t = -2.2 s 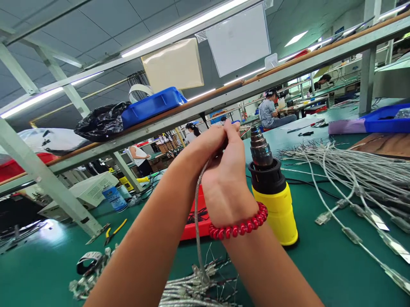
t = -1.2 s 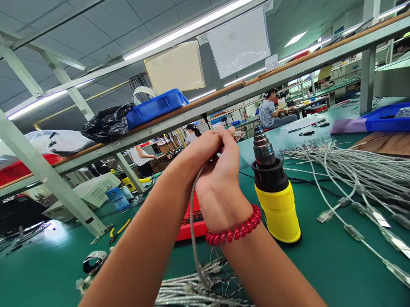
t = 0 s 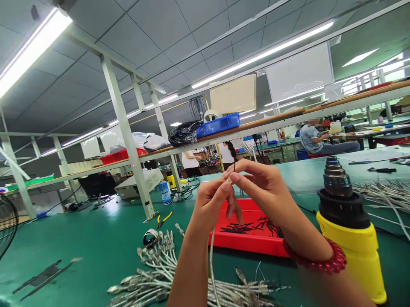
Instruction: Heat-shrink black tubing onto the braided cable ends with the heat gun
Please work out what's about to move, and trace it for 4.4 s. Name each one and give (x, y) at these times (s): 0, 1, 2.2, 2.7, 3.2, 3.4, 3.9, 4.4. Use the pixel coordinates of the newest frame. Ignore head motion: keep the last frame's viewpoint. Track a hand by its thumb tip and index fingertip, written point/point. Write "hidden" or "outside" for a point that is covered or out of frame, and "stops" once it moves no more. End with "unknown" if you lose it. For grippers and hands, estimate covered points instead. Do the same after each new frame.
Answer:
silver braided cable: (211, 252) (201, 259) (197, 261) stops
left hand: (227, 182)/(230, 204) (223, 180)/(237, 207) (220, 182)/(225, 196) (223, 187)/(225, 202) stops
right hand: (228, 176)/(230, 183) (224, 180)/(235, 196) (218, 187)/(226, 178) (220, 179)/(227, 189) (219, 182)/(223, 185) (218, 181)/(219, 182) (221, 177)/(219, 177) (226, 171)/(223, 173)

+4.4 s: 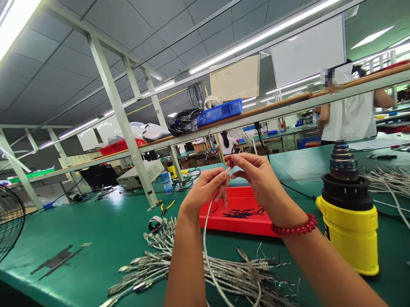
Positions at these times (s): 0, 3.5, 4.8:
silver braided cable: hidden outside (206, 252)
left hand: (228, 172)/(226, 186) (246, 195)/(248, 199) (230, 171)/(235, 186)
right hand: (232, 156)/(228, 158) (217, 229)/(222, 236) (233, 167)/(239, 168)

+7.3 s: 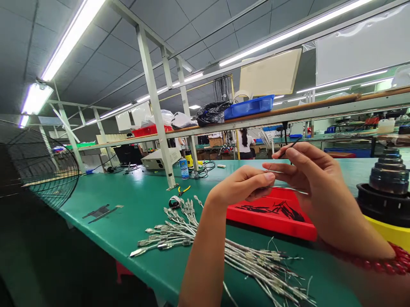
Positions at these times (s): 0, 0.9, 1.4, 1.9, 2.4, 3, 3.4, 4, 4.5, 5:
silver braided cable: (225, 286) (228, 285) (228, 285) (229, 286) (229, 281) (236, 212) (238, 208) (231, 207) (233, 209) (233, 212)
black heat-shrink tubing piece: (291, 146) (287, 148) (285, 149) (284, 151) (274, 163) (278, 165) (269, 153) (275, 159) (277, 158) (278, 158)
left hand: (280, 176)/(255, 194) (280, 175)/(254, 191) (280, 174)/(257, 190) (280, 174)/(255, 190) (272, 165)/(274, 191) (283, 181)/(284, 186) (276, 167)/(281, 173) (277, 176)/(276, 184) (275, 175)/(275, 182) (274, 174)/(272, 179)
right hand: (280, 153)/(289, 154) (286, 148)/(288, 154) (282, 148)/(286, 152) (279, 150)/(284, 154) (272, 175)/(275, 177) (278, 168)/(276, 170) (288, 156)/(280, 155) (272, 164)/(277, 170) (271, 165)/(278, 168) (269, 167)/(274, 168)

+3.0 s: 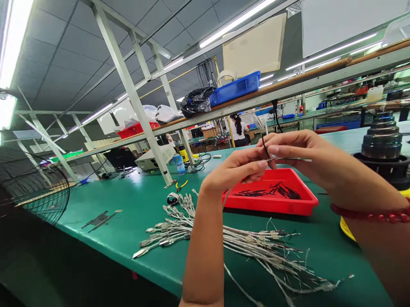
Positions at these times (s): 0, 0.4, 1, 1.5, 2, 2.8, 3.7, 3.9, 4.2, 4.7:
silver braided cable: (225, 203) (226, 198) (219, 199) (221, 201) (221, 204) (231, 207) (230, 211) (231, 213) (229, 213) (227, 213)
black heat-shrink tubing piece: (265, 147) (255, 134) (261, 141) (263, 138) (264, 139) (259, 133) (244, 130) (255, 126) (263, 127) (263, 126)
left hand: (272, 163)/(274, 169) (262, 149)/(269, 155) (264, 158)/(265, 167) (262, 158)/(263, 165) (261, 157)/(261, 162) (273, 149)/(272, 151) (260, 132)/(264, 146) (269, 139)/(264, 158) (277, 143)/(273, 161) (273, 146)/(266, 165)
right hand: (265, 150)/(264, 153) (274, 135)/(266, 135) (258, 146)/(264, 153) (256, 147)/(265, 150) (255, 150)/(261, 150) (258, 138)/(264, 139) (275, 154)/(260, 157) (272, 128)/(266, 133) (265, 134)/(265, 143) (259, 140)/(262, 145)

